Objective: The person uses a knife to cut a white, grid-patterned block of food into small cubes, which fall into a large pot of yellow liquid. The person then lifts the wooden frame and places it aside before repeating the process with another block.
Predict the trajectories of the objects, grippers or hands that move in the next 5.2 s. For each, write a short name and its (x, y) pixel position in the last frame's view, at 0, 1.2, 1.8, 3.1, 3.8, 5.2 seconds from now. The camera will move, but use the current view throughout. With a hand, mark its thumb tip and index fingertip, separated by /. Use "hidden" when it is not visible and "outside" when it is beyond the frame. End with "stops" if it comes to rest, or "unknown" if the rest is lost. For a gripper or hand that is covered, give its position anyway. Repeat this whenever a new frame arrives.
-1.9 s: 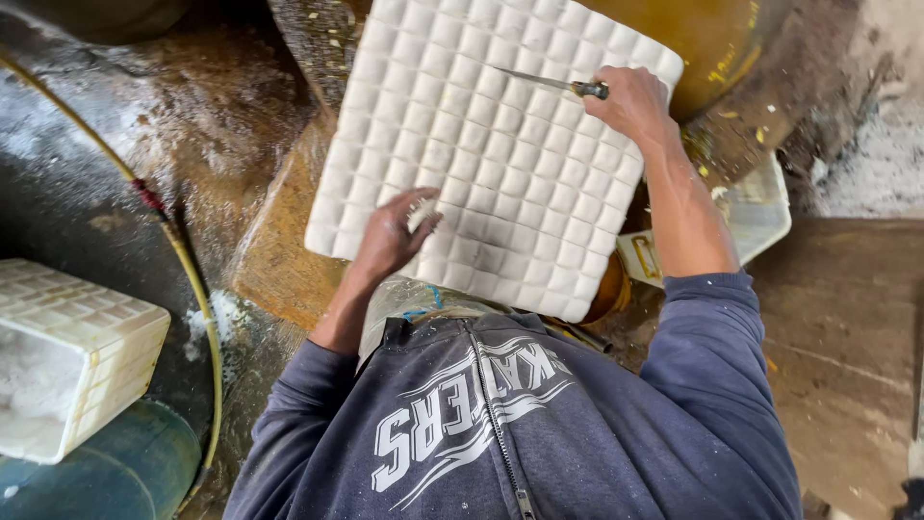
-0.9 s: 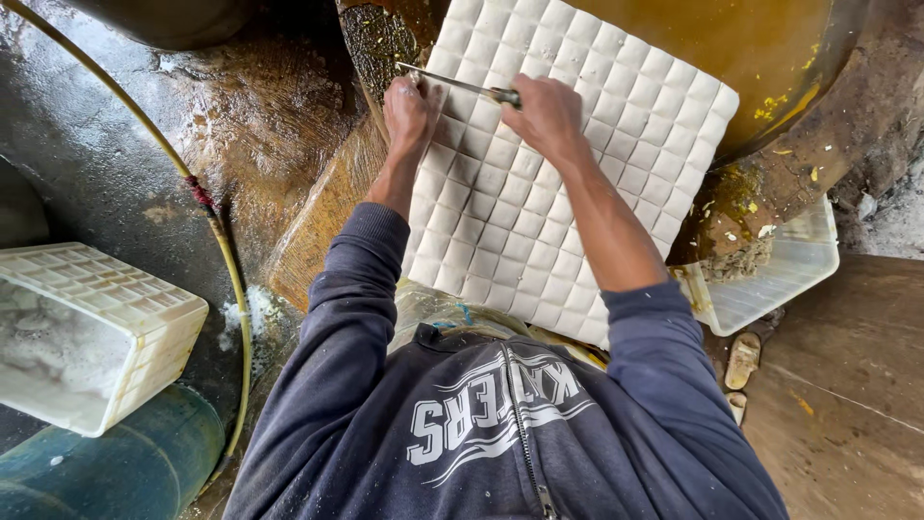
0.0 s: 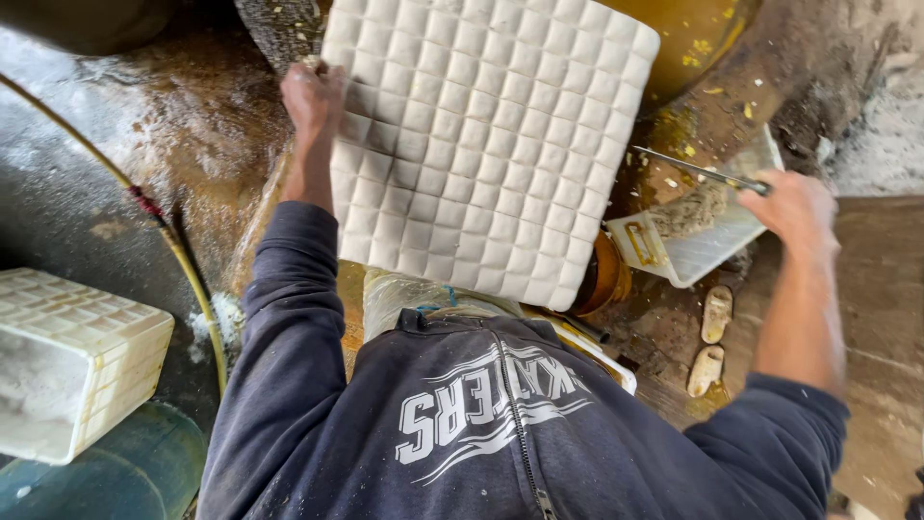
knife with dark handle: (710, 173) (620, 164) (463, 123) (498, 159) (551, 199) (577, 229)
left hand: (340, 66)/(327, 75) (332, 82)/(322, 90) (335, 105)/(327, 113) (332, 137)/(321, 150) (321, 138)/(310, 142) (322, 162)/(311, 172)
right hand: (729, 189)/(739, 171) (640, 179)/(644, 169) (501, 149)/(505, 138) (540, 189)/(545, 174) (581, 220)/(582, 204) (611, 249)/(613, 236)

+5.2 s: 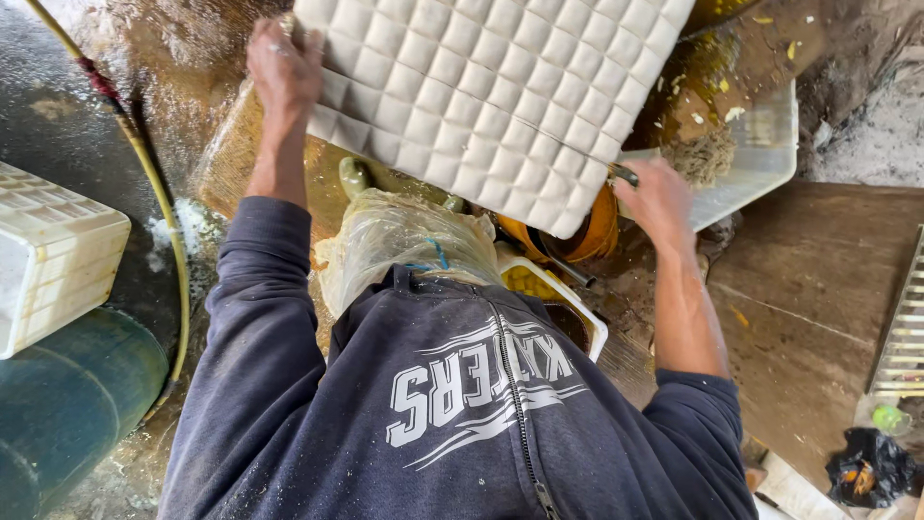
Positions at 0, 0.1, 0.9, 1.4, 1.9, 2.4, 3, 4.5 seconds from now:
knife with dark handle: (589, 157) (641, 187) (354, 70) (614, 191) (492, 143) (447, 147) (665, 216) (703, 75)
white grid-patterned tofu block: (491, 65) (491, 65) (491, 65) (491, 65) (491, 65) (491, 65) (491, 65) outside
left hand: (316, 34)/(302, 44) (311, 31)/(301, 45) (321, 55)/(298, 58) (301, 55)/(292, 65) (301, 88)/(291, 98) (302, 93)/(292, 100) (227, 83)/(249, 97) outside
right hand: (621, 182)/(625, 169) (656, 207)/(659, 192) (402, 105)/(413, 95) (624, 212)/(627, 198) (523, 181)/(526, 159) (473, 174)/(481, 161) (660, 249)/(669, 232) (666, 138)/(653, 132)

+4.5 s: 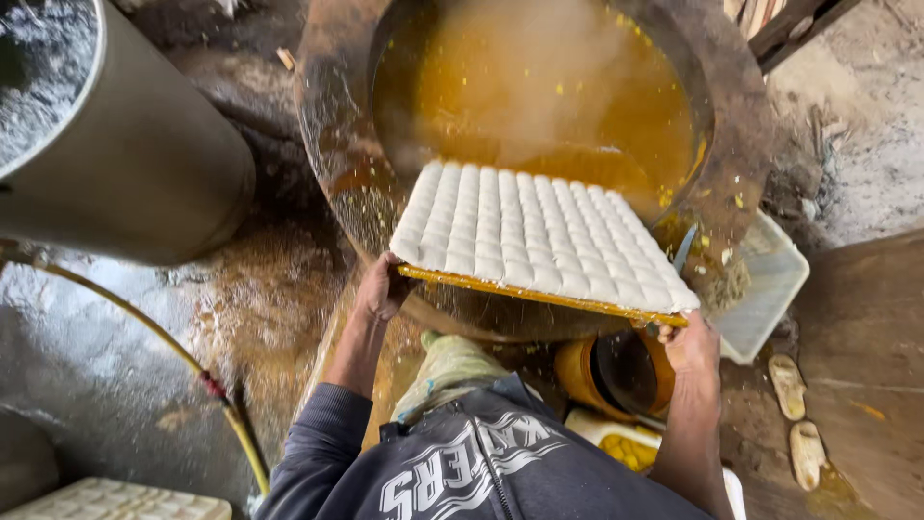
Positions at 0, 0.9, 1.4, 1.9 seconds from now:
white grid-patterned tofu block: (537, 231) (516, 78) (507, 116) hidden
yellow-stained wooden board: (537, 295) (518, 124) (521, 165) (518, 177)
left hand: (399, 253)/(413, 245) (412, 87)/(425, 100) (403, 134)/(417, 140) (409, 157)/(420, 160)
right hand: (685, 301)/(672, 299) (629, 117)/(618, 125) (640, 151)/(636, 159) (625, 172)/(625, 178)

